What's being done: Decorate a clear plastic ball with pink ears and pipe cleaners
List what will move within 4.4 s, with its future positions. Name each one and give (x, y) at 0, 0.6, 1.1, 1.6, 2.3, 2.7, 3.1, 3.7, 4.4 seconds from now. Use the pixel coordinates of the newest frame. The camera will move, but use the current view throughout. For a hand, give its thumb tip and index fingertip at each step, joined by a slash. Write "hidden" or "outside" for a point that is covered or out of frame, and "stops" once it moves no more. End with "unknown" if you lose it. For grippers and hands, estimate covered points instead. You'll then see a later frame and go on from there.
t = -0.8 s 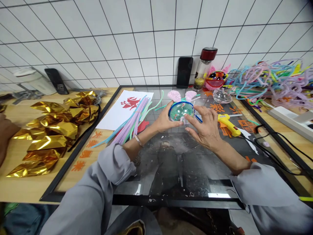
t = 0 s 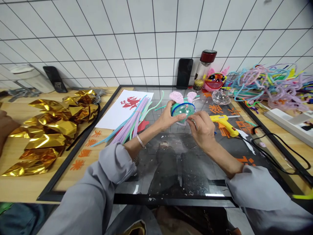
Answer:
small U-shaped pink pipe cleaner piece: (186, 121) (187, 121) (194, 118) (194, 120) hidden hidden hidden hidden (187, 138)
right hand: (189, 119)/(186, 120) (191, 120)/(187, 124) (196, 119)/(195, 123) (197, 119)/(193, 115) (191, 126)/(185, 107) (192, 130)/(185, 111) (194, 134)/(186, 116) (194, 140)/(185, 122) (192, 136)/(186, 128)

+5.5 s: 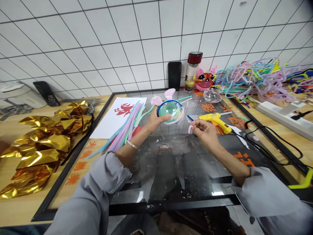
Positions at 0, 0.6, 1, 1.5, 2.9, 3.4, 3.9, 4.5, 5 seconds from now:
clear plastic ball with pink ears: hidden (169, 108) (166, 104) (166, 109) (172, 116) stops
small U-shaped pink pipe cleaner piece: (190, 129) (182, 140) (183, 144) stops
right hand: (191, 128)/(190, 126) (183, 139)/(180, 140) (181, 119)/(179, 121) (177, 125)/(173, 124) (184, 127)/(181, 113) (183, 126)/(182, 112) (184, 126)/(183, 113) stops

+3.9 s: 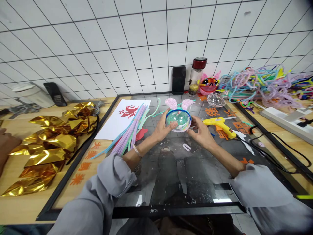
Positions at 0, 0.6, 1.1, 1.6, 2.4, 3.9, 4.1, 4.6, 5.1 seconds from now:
clear plastic ball with pink ears: (179, 120) (178, 120) (177, 121) (177, 120) (177, 122) (179, 125) stops
left hand: (177, 122)/(172, 110) (179, 126)/(168, 109) (179, 126)/(167, 110) (181, 128)/(167, 107) (182, 131)/(167, 108) (182, 133)/(169, 112) (181, 133)/(169, 113) stops
right hand: (187, 130)/(187, 117) (187, 129)/(188, 117) (187, 130)/(186, 118) (186, 129)/(187, 118) (188, 129)/(188, 118) (190, 132)/(189, 124) stops

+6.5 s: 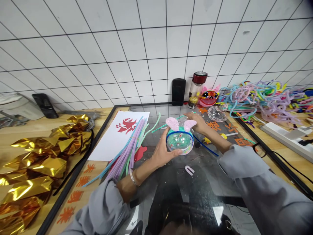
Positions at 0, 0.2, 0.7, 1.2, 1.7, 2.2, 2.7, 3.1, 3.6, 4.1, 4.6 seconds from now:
teal green pipe cleaner: (163, 127) (163, 126) (164, 125) (178, 116) (165, 136) (179, 119) (202, 143) (204, 146) stops
bundle of pastel pipe cleaners: (129, 151) (129, 151) (129, 151) (129, 151) (129, 151) (129, 151) (129, 151) (129, 154) (129, 147) (139, 152) (107, 143)
left hand: (183, 150)/(168, 127) (183, 151)/(169, 127) (185, 151)/(171, 127) (184, 151)/(170, 126) (185, 153)/(170, 127) (186, 156)/(170, 128) (178, 154)/(165, 128) (145, 133)/(141, 120) (144, 127)/(148, 116) (161, 145)/(165, 137) (128, 142)/(127, 136)
right hand: (187, 120)/(182, 117) (180, 117)/(179, 117) (184, 116)/(189, 120) (215, 126)/(213, 126) (195, 138)/(192, 139) (207, 132)/(205, 133) (202, 131)/(200, 124) (208, 136)/(204, 131) (179, 142)/(174, 141) (163, 125)/(170, 134) (240, 91)/(243, 104)

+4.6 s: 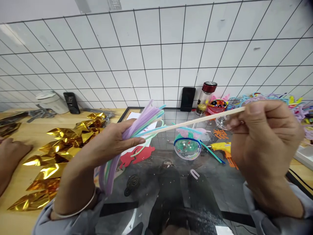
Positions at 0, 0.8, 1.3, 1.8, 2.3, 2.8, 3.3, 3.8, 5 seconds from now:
bundle of pastel pipe cleaners: (125, 138) (101, 153) stops
cream pipe cleaner: (195, 121) (193, 144) (182, 140) stops
left hand: (145, 138)/(143, 134) (178, 153)/(188, 133) (178, 140)/(180, 143) stops
right hand: (247, 103)/(249, 113) (221, 141)/(219, 145) (203, 145)/(202, 148) (204, 144)/(200, 146) stops

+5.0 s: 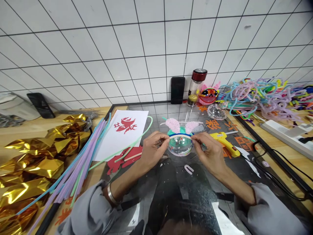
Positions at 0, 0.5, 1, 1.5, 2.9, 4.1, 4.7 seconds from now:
left hand: (167, 139)/(169, 142) (167, 140)/(169, 143) (167, 140)/(169, 142) (166, 139)/(169, 143) (163, 136)/(166, 137) (162, 143)/(164, 145) (164, 144)/(164, 147)
right hand: (196, 140)/(190, 141) (196, 140)/(190, 142) (195, 140)/(190, 142) (195, 141)/(190, 142) (200, 139)/(194, 140) (198, 140)/(193, 141) (195, 139)/(197, 137)

